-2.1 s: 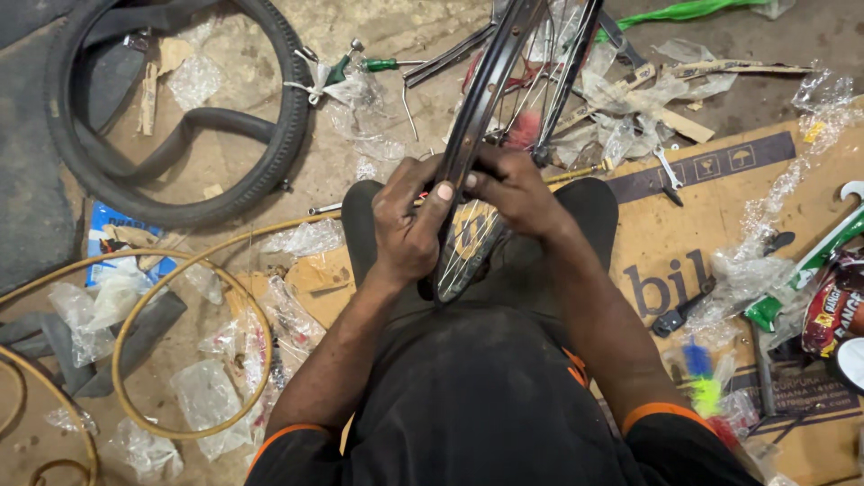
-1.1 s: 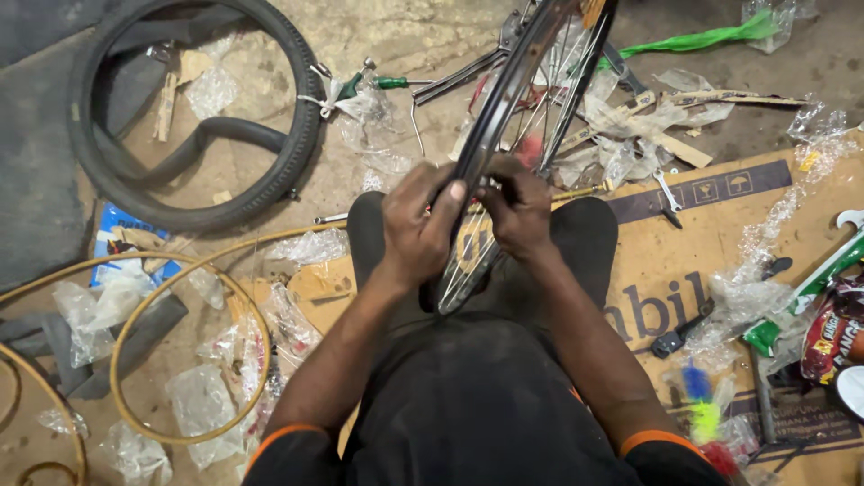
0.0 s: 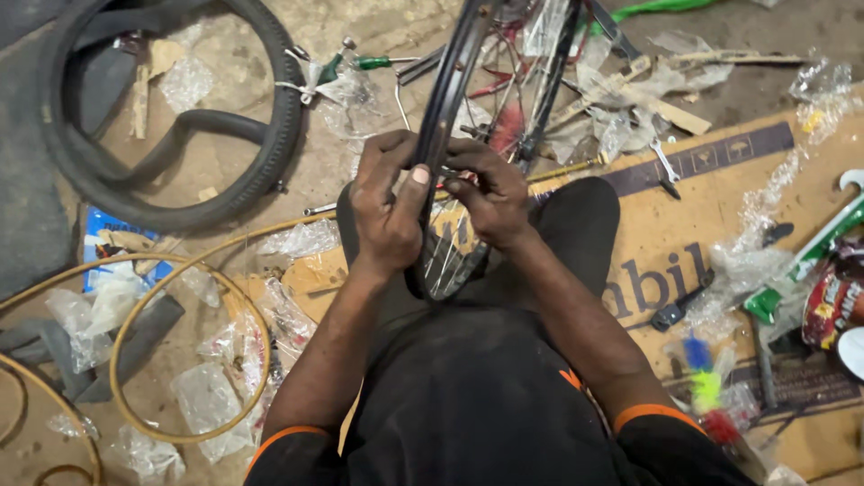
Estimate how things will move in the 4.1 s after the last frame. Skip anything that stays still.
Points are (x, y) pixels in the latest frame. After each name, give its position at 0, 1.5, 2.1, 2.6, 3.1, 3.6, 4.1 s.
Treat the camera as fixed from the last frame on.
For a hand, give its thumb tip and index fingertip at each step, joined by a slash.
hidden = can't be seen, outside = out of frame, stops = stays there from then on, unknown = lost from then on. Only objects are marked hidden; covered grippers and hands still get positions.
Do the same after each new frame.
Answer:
small metal spoke wrench: (455, 173) (466, 169) hidden hidden hidden (470, 196) (461, 196)
left hand: (422, 170)/(421, 138) (428, 194)/(427, 155) (436, 165)/(442, 130) (430, 168)/(440, 132) (430, 170)/(438, 133) (432, 174)/(441, 137) (427, 179)/(433, 139)
right hand: (447, 182)/(450, 160) (464, 175)/(459, 157) (446, 182)/(455, 151) (448, 197)/(465, 158) (448, 205)/(461, 173) (447, 209)/(448, 185) (455, 206)/(465, 191)

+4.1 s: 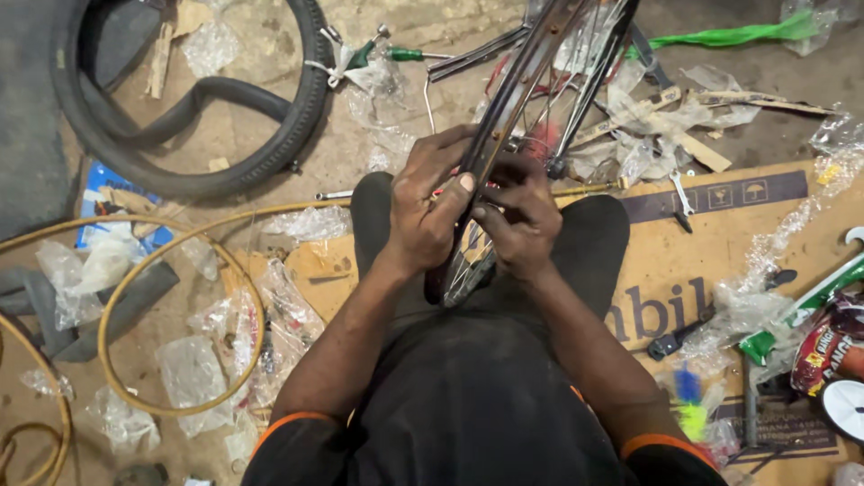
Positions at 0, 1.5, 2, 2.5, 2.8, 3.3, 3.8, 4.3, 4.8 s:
spoked bicycle wheel without tire: (527, 132) (532, 134) (540, 140) (538, 133) (535, 130) (536, 124) (519, 130) (544, 136) (559, 137)
small metal spoke wrench: (494, 200) (499, 175) hidden hidden hidden hidden (481, 170) (546, 162) (559, 175)
left hand: (469, 179)/(480, 140) (466, 189)/(481, 137) (478, 176)/(487, 143) (477, 173)/(488, 137) (473, 192)/(486, 137) (500, 142)/(504, 114) (437, 175)/(446, 148) (508, 171)/(538, 171) (538, 179)/(544, 192)
right hand: (486, 210)/(499, 196) (490, 180)/(488, 160) (495, 180)/(485, 164) (501, 200)/(504, 182) (471, 177)/(475, 167) (492, 197)/(491, 162) (482, 177)/(490, 159) (547, 174)/(554, 159) (556, 183)/(564, 165)

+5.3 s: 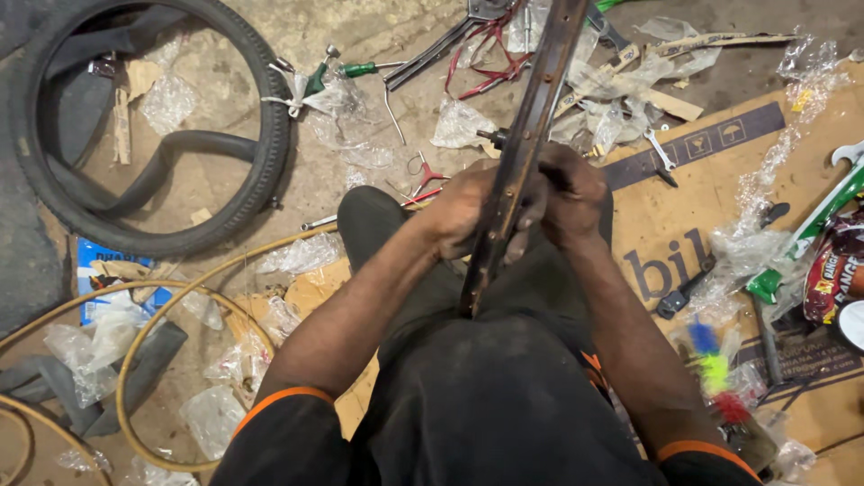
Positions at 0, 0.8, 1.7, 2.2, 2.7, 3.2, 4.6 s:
spoked bicycle wheel without tire: (527, 138) (526, 144) (527, 141) (521, 144) (525, 144) (516, 144) (506, 136)
small metal spoke wrench: hidden hidden hidden hidden hidden (534, 165) (501, 173)
left hand: (523, 169)/(531, 201) (492, 180)/(528, 185) (512, 176)/(530, 189) (503, 175)/(536, 183) (503, 173)/(530, 185) (500, 181)/(524, 192) (468, 191)/(466, 154)
right hand: (534, 174)/(538, 159) (543, 172)/(540, 153) (541, 166)/(540, 151) (543, 175)/(539, 160) (549, 167)/(544, 150) (543, 173)/(538, 155) (508, 179)/(499, 156)

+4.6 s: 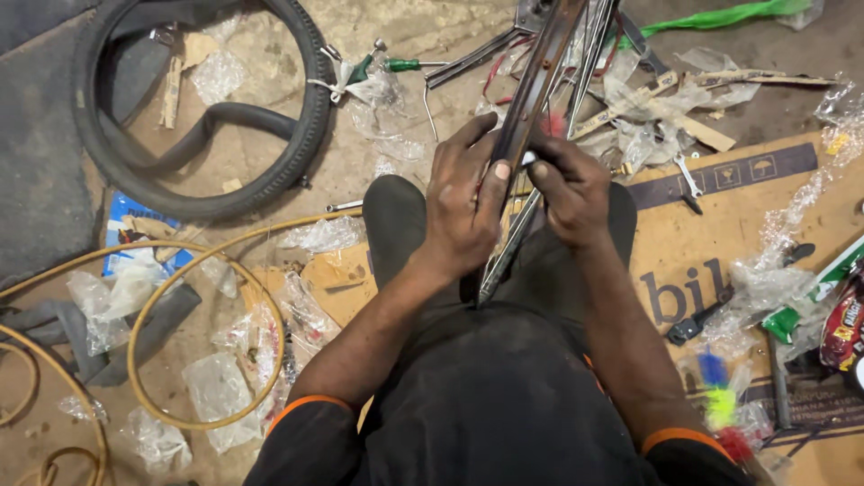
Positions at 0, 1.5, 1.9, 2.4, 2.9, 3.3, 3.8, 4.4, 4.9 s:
spoked bicycle wheel without tire: (540, 119) (531, 120) (531, 115) (528, 114) (528, 115) (540, 118) (525, 136) (518, 125) (528, 112)
small metal spoke wrench: (529, 158) hidden hidden hidden hidden (495, 164) (493, 162) (490, 159) hidden
left hand: (498, 165)/(500, 129) (481, 167)/(486, 126) (492, 159)/(496, 124) (480, 167)/(488, 121) (477, 150)/(482, 119) (474, 164)/(482, 128) (463, 156)/(474, 141) (465, 151)/(473, 118) (459, 147)/(468, 111)
right hand: (535, 165)/(529, 142) (500, 202)/(494, 152) (493, 183)/(515, 163) (504, 176)/(504, 133) (491, 173)/(510, 156) (495, 176)/(500, 163) (484, 198)/(479, 176) (487, 150)/(489, 129) (482, 178)/(490, 146)

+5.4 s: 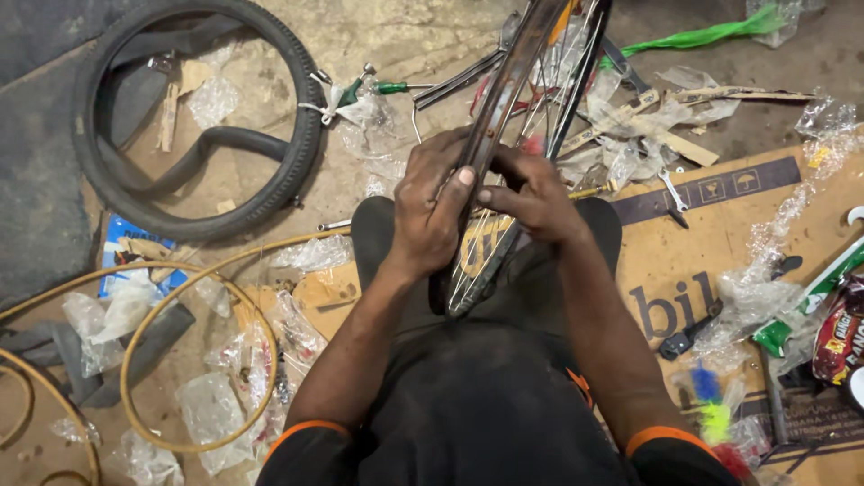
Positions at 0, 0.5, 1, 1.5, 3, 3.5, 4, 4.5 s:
spoked bicycle wheel without tire: (517, 143) (515, 143) (519, 140) (511, 139) (567, 146) (581, 168) stops
left hand: (466, 172)/(475, 139) (462, 191)/(468, 147) (476, 164)/(474, 138) (463, 168)/(456, 167) (518, 179)/(541, 168) (534, 205)/(559, 220) (557, 225)/(562, 228) (536, 196)/(565, 207)
right hand: (479, 197)/(465, 160) (475, 176)/(483, 158) (495, 181)/(493, 152) (485, 186)/(490, 154) (551, 197)/(555, 174) (567, 215)/(570, 198) (569, 211)/(570, 194) (567, 206)/(569, 186)

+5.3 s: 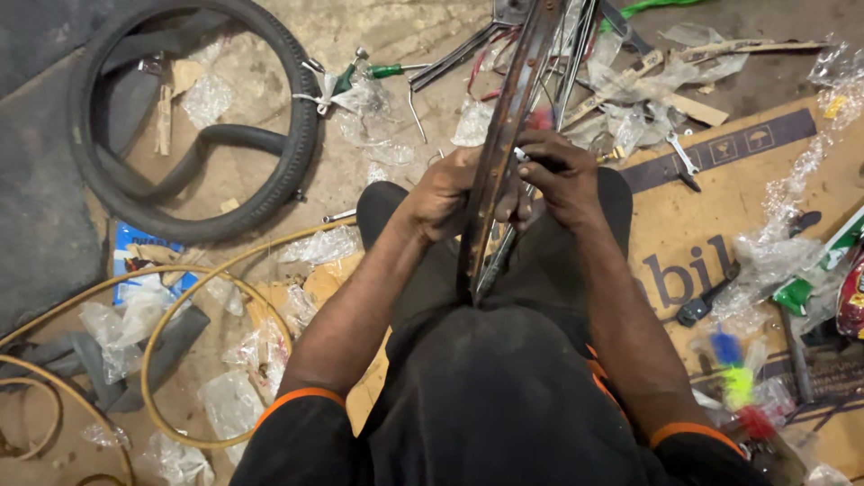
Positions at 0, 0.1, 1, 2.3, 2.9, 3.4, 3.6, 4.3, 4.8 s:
spoked bicycle wheel without tire: (520, 128) (515, 125) (497, 123) (497, 119) (499, 119) (488, 123) (479, 115) (484, 120) (493, 121)
small metal spoke wrench: (521, 155) (521, 146) hidden hidden hidden (481, 195) (482, 186) (485, 159) hidden
left hand: (487, 159)/(521, 170) (496, 150)/(523, 169) (433, 159)/(440, 129) (446, 168)/(450, 135) (455, 175)/(457, 139) (439, 169)/(440, 137) (407, 161)/(426, 132) (442, 177)/(437, 130) (430, 165)/(446, 130)
right hand: (520, 167)/(522, 151) (523, 165)/(523, 148) (456, 172)/(464, 151) (465, 182)/(465, 148) (459, 193)/(456, 167) (458, 193)/(471, 178) (487, 185)/(485, 161) (491, 174)/(485, 154) (471, 171)/(502, 143)

